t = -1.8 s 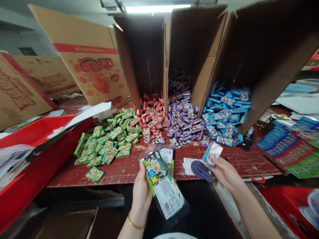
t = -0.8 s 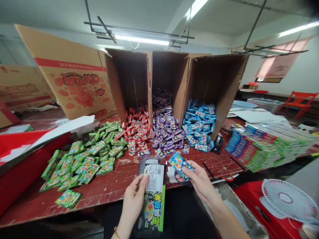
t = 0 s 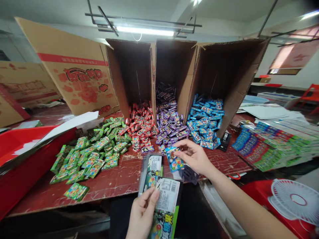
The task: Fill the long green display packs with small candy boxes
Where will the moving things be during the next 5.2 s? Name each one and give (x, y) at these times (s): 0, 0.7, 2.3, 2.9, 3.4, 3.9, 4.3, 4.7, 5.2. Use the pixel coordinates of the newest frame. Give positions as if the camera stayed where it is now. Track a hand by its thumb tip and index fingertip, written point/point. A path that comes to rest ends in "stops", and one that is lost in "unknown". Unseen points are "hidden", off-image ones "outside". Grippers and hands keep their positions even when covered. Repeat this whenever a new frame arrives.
long green display pack: (164, 211) (162, 210) (155, 192) (152, 202) (141, 199) (131, 197) (136, 197) (137, 205) (141, 201)
blue candy box: (174, 159) (171, 164) hidden hidden hidden hidden hidden hidden hidden
red candy box: hidden hidden hidden hidden hidden hidden (151, 149) (135, 168) hidden
left hand: (159, 192)/(162, 187) (156, 192)/(161, 191) (150, 175)/(152, 175) (147, 183)/(152, 184) unknown
right hand: (176, 155)/(173, 150) (169, 159)/(167, 152) unknown

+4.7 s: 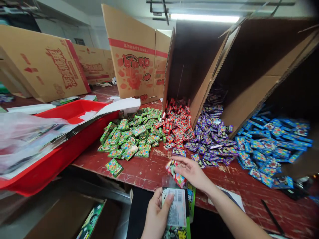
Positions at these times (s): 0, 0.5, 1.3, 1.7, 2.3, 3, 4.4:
long green display pack: (175, 218) (180, 217) (188, 214) (199, 222) (202, 234) outside outside
green candy box: hidden hidden (200, 168) (222, 174) (208, 186) (196, 202) hidden
right hand: (176, 169)/(172, 160) (159, 151)/(155, 147) (199, 159)/(192, 160) (220, 168)/(214, 167) (210, 187)/(203, 177) (206, 206)/(200, 202) (209, 210)/(209, 207)

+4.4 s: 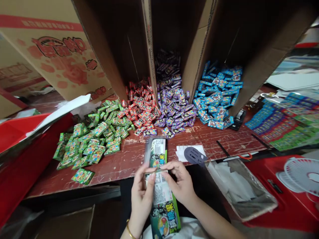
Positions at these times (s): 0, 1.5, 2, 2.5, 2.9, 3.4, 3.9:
long green display pack: (163, 203) (183, 184) (183, 185) (184, 185) (184, 186) (185, 184) (181, 200)
left hand: (154, 176)/(150, 166) (190, 156)/(188, 155) (189, 156)/(187, 155) (189, 157)/(186, 155) (188, 157)/(187, 155) (185, 154)/(183, 152) (185, 170)/(178, 163)
right hand: (164, 173)/(164, 171) (188, 141)/(185, 133) (186, 145)/(186, 131) (187, 145)/(186, 134) (185, 140)/(186, 131) (203, 149)/(216, 133) (186, 164)/(201, 144)

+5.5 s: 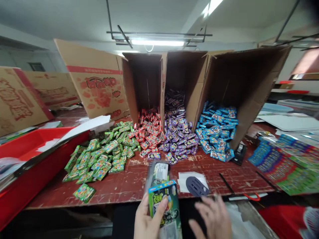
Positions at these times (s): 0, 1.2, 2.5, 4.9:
long green display pack: (165, 214) (167, 231) (169, 227) (289, 142)
left hand: (165, 202)/(160, 192) (165, 195)/(164, 193) (174, 198)/(167, 191) unknown

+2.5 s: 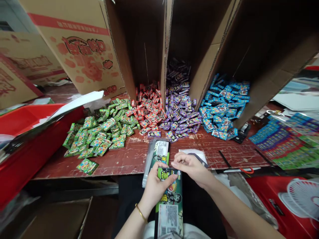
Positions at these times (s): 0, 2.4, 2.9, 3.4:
long green display pack: (170, 201) (304, 123) outside hidden
right hand: (172, 163)/(175, 167) (262, 112)/(264, 108) outside (279, 129)/(297, 122)

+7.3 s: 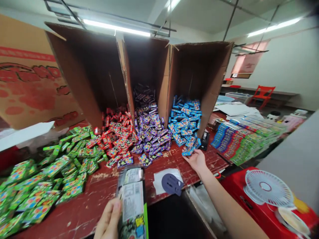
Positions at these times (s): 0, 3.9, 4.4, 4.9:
long green display pack: (133, 211) (127, 235) hidden hidden
left hand: (126, 198)/(129, 195) (121, 222)/(130, 215) unknown
right hand: (193, 147)/(187, 147) (121, 191)/(117, 189) (112, 179)/(114, 181) (99, 187)/(101, 164)

